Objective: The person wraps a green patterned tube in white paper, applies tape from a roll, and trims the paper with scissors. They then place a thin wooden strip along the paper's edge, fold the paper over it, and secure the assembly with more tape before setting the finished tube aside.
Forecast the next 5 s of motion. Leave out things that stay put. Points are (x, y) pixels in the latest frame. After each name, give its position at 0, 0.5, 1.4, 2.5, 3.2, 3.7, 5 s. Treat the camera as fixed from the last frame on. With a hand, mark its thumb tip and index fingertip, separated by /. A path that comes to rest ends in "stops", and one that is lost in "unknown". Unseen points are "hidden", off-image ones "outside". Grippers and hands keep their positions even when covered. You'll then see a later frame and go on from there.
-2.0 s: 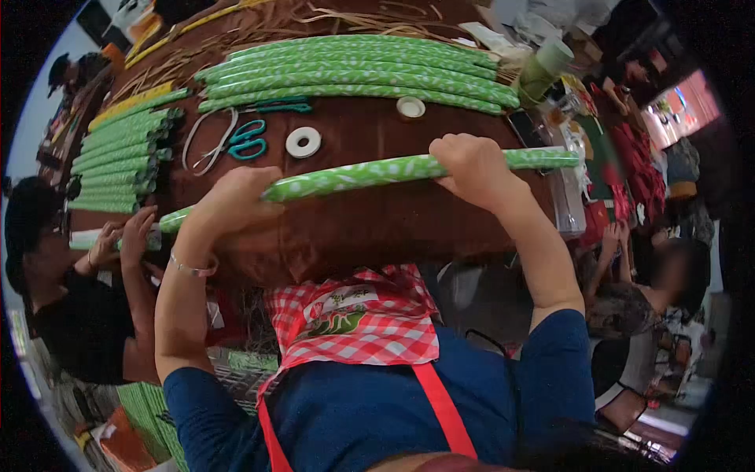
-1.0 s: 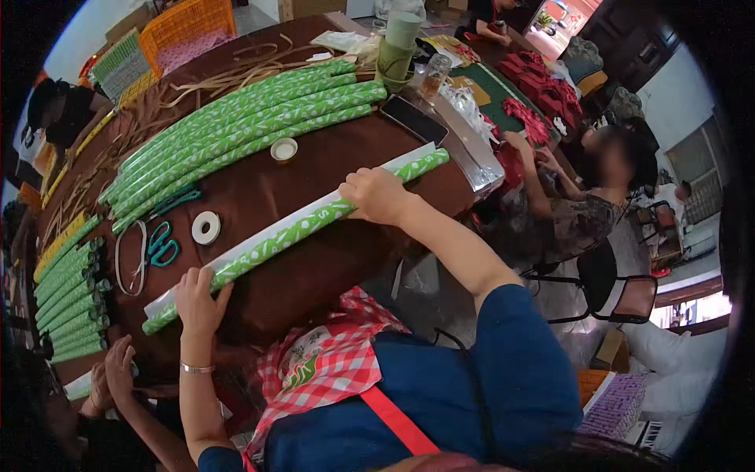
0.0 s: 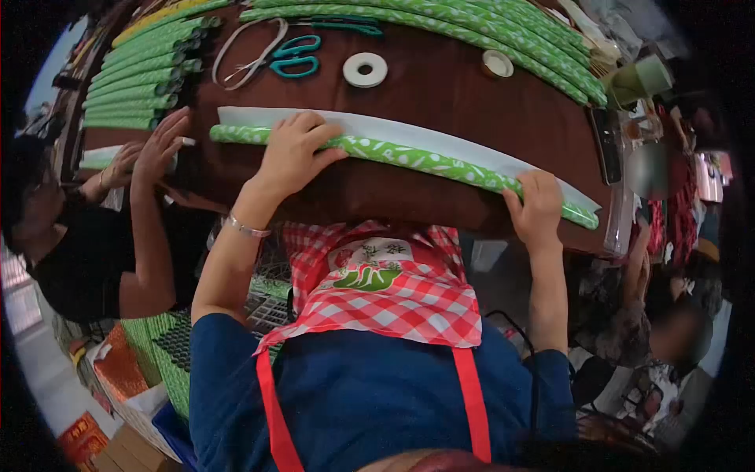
green patterned paper tube with white flap: (415, 156) (412, 151) (409, 161) (412, 140) (429, 140) (427, 162) (440, 163)
left hand: (340, 155)/(338, 133) (328, 136)/(311, 122) (304, 161)/(292, 133) (293, 131)/(294, 121) (303, 130)/(310, 108) (303, 150)/(303, 129) (361, 84)/(360, 64)
right hand: (504, 191)/(521, 179) (505, 185)/(519, 177) (498, 198)/(521, 180) (552, 182)/(557, 173) (530, 174)/(543, 162) (517, 188)/(536, 181) (563, 199)/(568, 190)

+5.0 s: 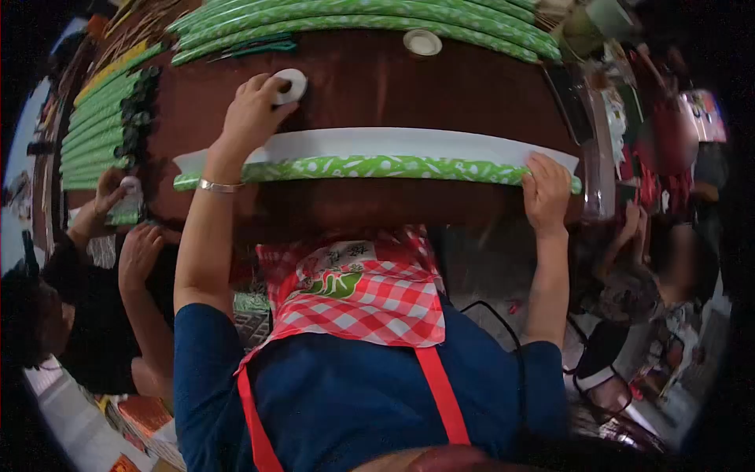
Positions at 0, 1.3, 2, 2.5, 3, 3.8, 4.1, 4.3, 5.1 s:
green patterned paper tube with white flap: (377, 163) (404, 163) (403, 164) (407, 169) (416, 167) stops
white tape roll: (287, 86) (493, 141) (472, 142) (474, 134) (472, 132) (472, 129) (468, 125) (464, 121) (462, 119)
left hand: (284, 103)/(280, 83) (486, 165)/(486, 147) (485, 159)/(473, 143) (478, 153)/(469, 135) (478, 154)/(468, 134) (475, 147)/(467, 131) (471, 145)/(464, 130) (470, 141)/(459, 126) (468, 138)/(459, 125)
right hand: (522, 172)/(529, 161) (521, 164)/(525, 160) (568, 161)/(565, 161) (573, 162)/(572, 163) stops

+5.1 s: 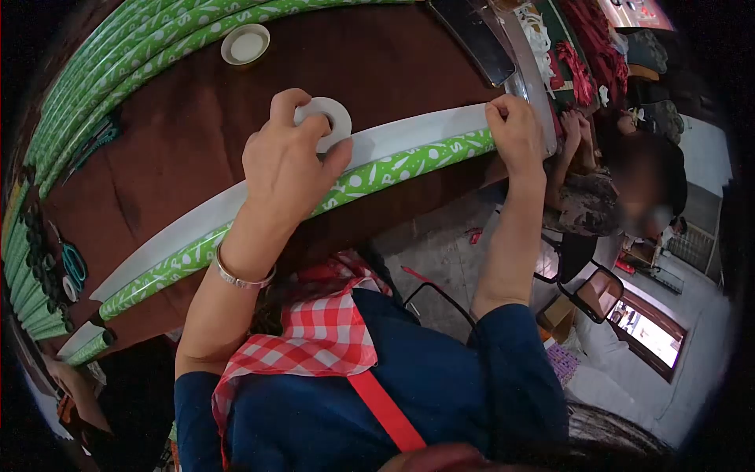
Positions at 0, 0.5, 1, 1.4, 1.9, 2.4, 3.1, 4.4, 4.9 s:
green patterned paper tube with white flap: (295, 192) (293, 199) (287, 205) (282, 206) (261, 219) (245, 220) (234, 224) (236, 222) (228, 223)
white tape roll: (322, 124) (322, 124) (323, 123) (322, 124) (155, 218) (72, 302) (105, 287) stops
left hand: (339, 145)/(321, 133) (337, 145)/(320, 134) (341, 143)/(320, 133) (340, 145)/(319, 135) (308, 165)/(260, 152) (69, 293)/(88, 280) (111, 276)/(101, 288) stops
right hand: (490, 105)/(494, 109) (493, 104)/(500, 107) (402, 158)/(408, 142) (386, 171)/(392, 146) (382, 171)/(391, 146) (386, 168)/(389, 144) stops

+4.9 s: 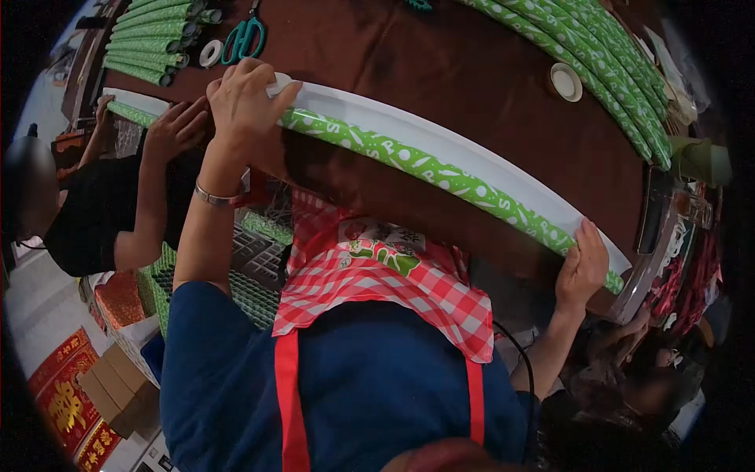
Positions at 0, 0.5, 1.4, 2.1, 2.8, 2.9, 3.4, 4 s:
green patterned paper tube with white flap: (439, 164) (439, 160) (416, 151) (369, 135) stops
white tape roll: (275, 85) (277, 83) (284, 82) (184, 86) (211, 75) (212, 75) (216, 75) (218, 75)
left hand: (293, 88)/(269, 82) (295, 87)/(273, 79) (300, 85)/(278, 75) (200, 87)/(195, 90) (221, 71)/(205, 70) (221, 72)/(205, 72) (224, 74)/(209, 73) (227, 73)/(211, 73)
right hand: (574, 244)/(578, 229) (575, 244)/(579, 229) (317, 146)/(313, 107) (313, 139)/(307, 103) stops

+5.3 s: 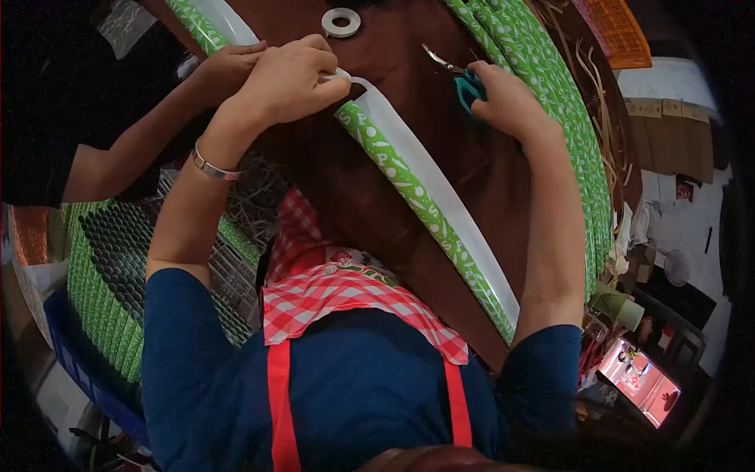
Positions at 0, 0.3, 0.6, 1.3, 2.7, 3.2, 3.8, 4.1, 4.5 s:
green patterned paper tube with white flap: (432, 204) (432, 204) (432, 204) (432, 204) (432, 204) (432, 204) (462, 245) (460, 245) (464, 257)
white tape roll: (334, 77) (337, 71) (343, 75) (345, 76) (334, 67) (424, 30) (424, 47) stops
teal-handled scissors: (462, 78) (465, 73) (441, 75) (402, 76) (417, 67) (483, 112) (503, 158) stops
left hand: (339, 76)/(324, 73) (347, 74)/(331, 67) (352, 78)/(332, 78) (347, 81)/(332, 77) (346, 72)/(335, 73) (428, 45)/(411, 33) (436, 185)/(446, 154) (423, 226)/(445, 211) (416, 216)/(436, 202)
right hand: (473, 102)/(477, 77) (481, 93)/(477, 56) (470, 85)/(442, 50) (438, 80)/(403, 54) (438, 71)/(417, 49) (472, 124)/(499, 108) (490, 270)/(507, 257) (467, 285)/(488, 276) (480, 311)/(501, 310)

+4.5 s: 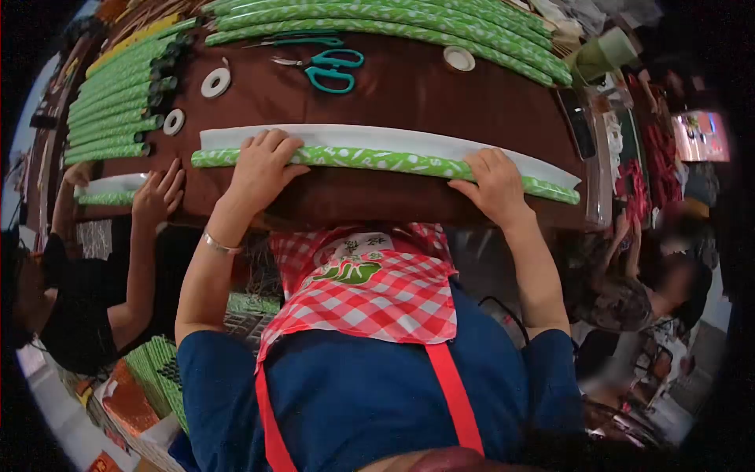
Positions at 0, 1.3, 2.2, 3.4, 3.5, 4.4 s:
green patterned paper tube with white flap: (387, 156) (445, 170) (461, 174) (465, 167) (459, 166) (408, 172)
thin tape backing strip: hidden hidden hidden (561, 178) (554, 167) (211, 98)
left hand: (302, 167)/(298, 145) (552, 186)/(554, 182) (565, 180)/(566, 178) (562, 171)/(560, 167) (549, 155)/(548, 151) (222, 36)/(215, 31)
right hand: (457, 183)/(471, 162) (545, 203)/(563, 194) stops

